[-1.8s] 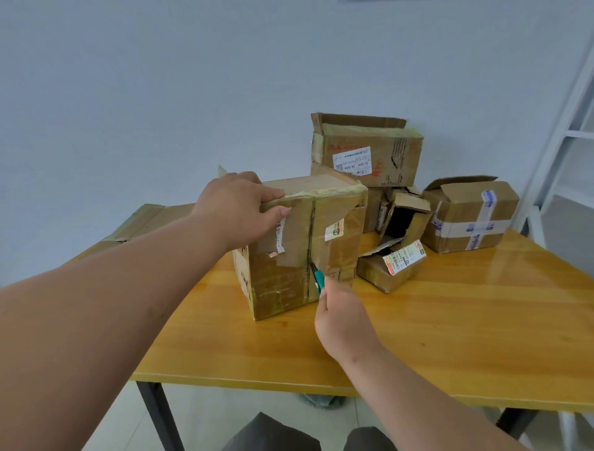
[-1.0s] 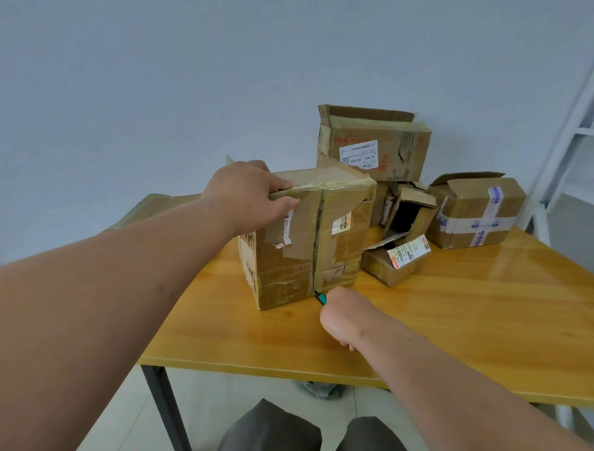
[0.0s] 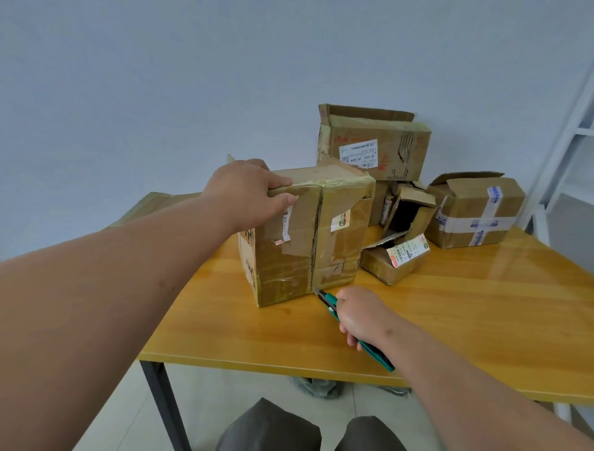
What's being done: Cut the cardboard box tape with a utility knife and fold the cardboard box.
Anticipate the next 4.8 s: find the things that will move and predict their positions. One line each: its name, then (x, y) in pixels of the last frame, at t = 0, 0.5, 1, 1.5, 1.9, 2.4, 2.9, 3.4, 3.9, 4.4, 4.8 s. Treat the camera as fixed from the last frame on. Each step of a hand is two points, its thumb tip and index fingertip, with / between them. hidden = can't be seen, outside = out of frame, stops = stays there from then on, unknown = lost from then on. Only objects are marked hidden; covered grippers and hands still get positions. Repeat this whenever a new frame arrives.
yellow-taped cardboard box: (304, 232) (305, 232) (303, 233) (300, 229) (297, 226) (298, 196) (328, 212) (329, 211) (330, 212) (333, 212) (335, 214)
teal utility knife: (355, 332) (344, 326) (363, 317) (380, 200) (380, 212) (370, 263) (396, 227) (386, 210) (383, 219) (383, 250) (388, 266)
left hand: (295, 187)/(292, 174) (296, 189)/(293, 175) (293, 190)/(293, 174) (270, 190)/(282, 172) (270, 203)/(259, 191) (285, 171)/(296, 131) (337, 166)/(341, 167) (343, 166)/(343, 174) (342, 167)/(338, 178) (345, 173)/(340, 183) (348, 179)/(345, 184)
right hand: (345, 307)/(341, 294) (335, 308)/(335, 309) (350, 290)/(341, 298) (378, 194)/(369, 173) (353, 176)/(358, 180) (345, 235)/(353, 236) (385, 220)/(379, 216) (380, 203)/(373, 204) (379, 213)/(373, 216) (379, 246)/(374, 241) (382, 262)/(376, 251)

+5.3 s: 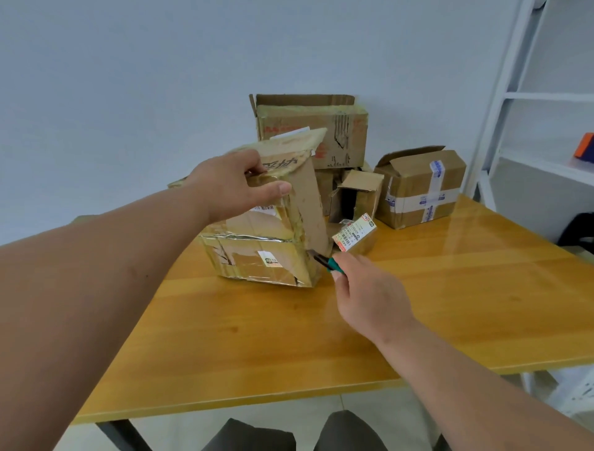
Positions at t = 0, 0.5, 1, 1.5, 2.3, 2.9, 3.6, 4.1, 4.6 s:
yellow-taped cardboard box: (265, 216) (263, 215) (263, 215) (258, 216) (242, 197) (226, 224) (212, 237) (227, 247) (228, 248)
teal utility knife: (341, 272) (348, 273) (333, 272) (340, 287) (314, 271) (296, 263) (282, 282) (302, 253) (290, 255)
left hand: (289, 183)/(264, 178) (286, 176)/(264, 176) (288, 180)/(265, 181) (274, 178)/(266, 182) (231, 189)/(200, 193) (250, 185)/(210, 193) (213, 238)/(220, 194) (264, 205)/(259, 189) (263, 200)/(261, 189)
right hand: (333, 272)/(330, 260) (339, 270)/(336, 262) (327, 276)/(324, 266) (330, 283)/(329, 275) (292, 254)/(311, 221) (272, 243)/(289, 209) (264, 258)/(266, 240) (294, 246)/(287, 236) (286, 244)/(285, 222)

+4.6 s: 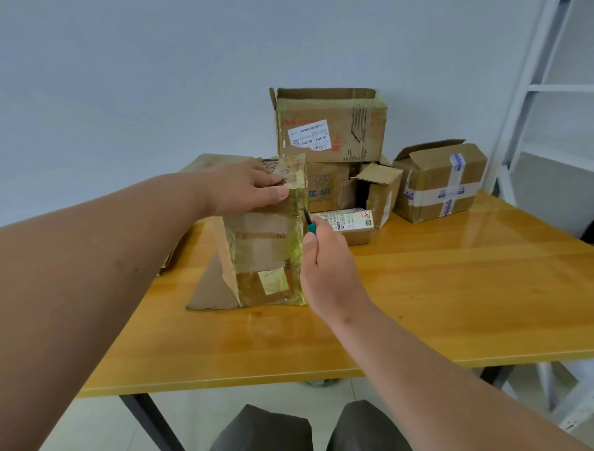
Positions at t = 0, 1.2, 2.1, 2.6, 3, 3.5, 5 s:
teal utility knife: (316, 242) (326, 289) (343, 336) (340, 295) (334, 274) (334, 278) (302, 279)
left hand: (291, 188)/(286, 178) (306, 187)/(293, 180) (303, 184)/(291, 181) (298, 183)/(288, 180) (299, 183)/(288, 181) (326, 185)/(285, 186) (292, 196)/(274, 180)
right hand: (312, 230)/(309, 210) (319, 248)/(320, 237) (330, 295)/(326, 299) (326, 259)/(328, 284) (327, 259)/(326, 283) (328, 267)/(328, 289) (294, 268)/(293, 292)

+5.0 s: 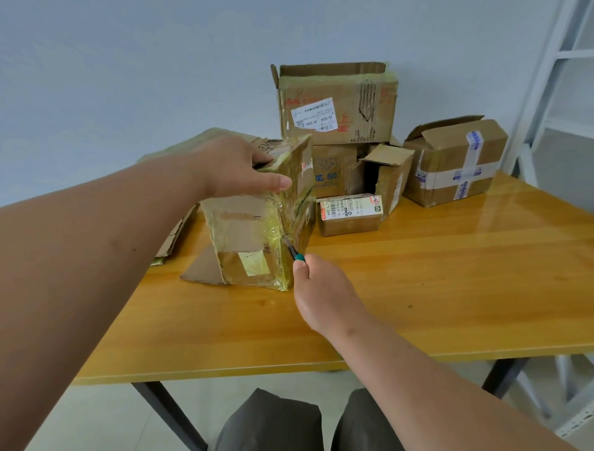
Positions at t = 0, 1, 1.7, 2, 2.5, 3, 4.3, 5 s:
yellow-taped cardboard box: (255, 212) (247, 214) (253, 215) (252, 214) (249, 204) (260, 201) stops
teal utility knife: (305, 267) (319, 320) (328, 314) (330, 314) (330, 289) (336, 283) (335, 276) (337, 280)
left hand: (294, 178)/(275, 162) (296, 179)/(264, 165) (308, 181)/(266, 167) (306, 179)/(266, 167) (295, 149)/(250, 157) (306, 147)/(257, 153) (316, 158)/(269, 157) (318, 158)/(270, 156)
right hand: (297, 255)/(296, 280) (304, 282)/(305, 280) (311, 284)/(305, 289) (311, 286)/(318, 273) (312, 247)/(311, 260) (320, 240)/(317, 251) (316, 236)/(317, 250) (317, 241)/(318, 255)

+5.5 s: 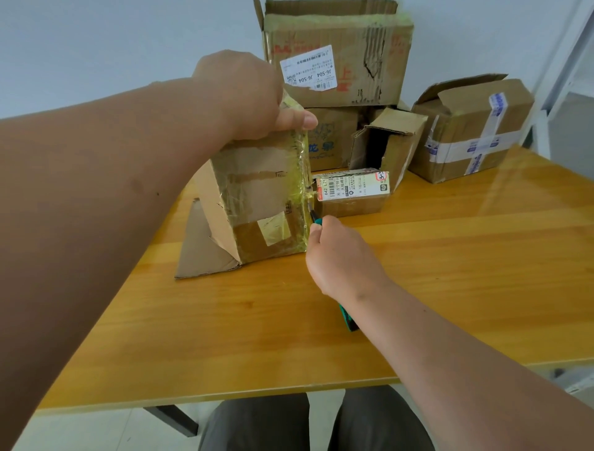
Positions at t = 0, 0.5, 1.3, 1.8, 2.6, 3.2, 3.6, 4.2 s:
teal utility knife: (333, 271) (337, 291) (336, 279) (319, 273) (331, 296) (366, 306) (339, 294) (349, 299)
right hand: (313, 222)/(315, 240) (322, 260)/(328, 250) (310, 226)/(309, 248) (306, 221)/(306, 235) (325, 270)/(323, 277) (338, 272)/(344, 290) (326, 272)/(327, 280) (326, 271)/(331, 285)

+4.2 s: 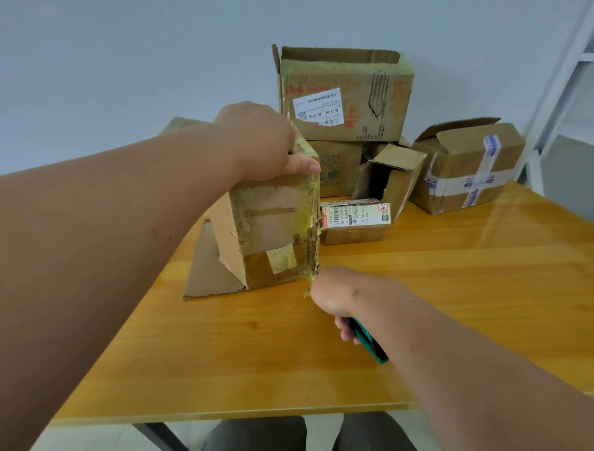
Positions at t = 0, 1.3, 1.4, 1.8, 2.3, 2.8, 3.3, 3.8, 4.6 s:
yellow-taped cardboard box: (262, 214) (251, 217) (250, 217) (242, 222) (239, 219) (253, 218) (252, 211) (249, 211) (252, 191)
teal utility knife: (354, 322) (391, 313) stops
left hand: (322, 166)/(270, 157) (309, 177)/(303, 165) (303, 173)/(299, 161) (263, 160)/(284, 139) (217, 152)/(251, 137) (183, 166)/(230, 156) (222, 233)/(214, 136) (225, 256)/(197, 133) (175, 83)/(179, 99)
right hand: (330, 295)/(334, 308) (270, 290)/(299, 297) (281, 289)/(296, 295) (278, 303)/(289, 314) (273, 317)/(271, 331) (314, 248)/(347, 208) (309, 195)/(334, 196) (309, 178)/(308, 199) (285, 234)/(285, 201)

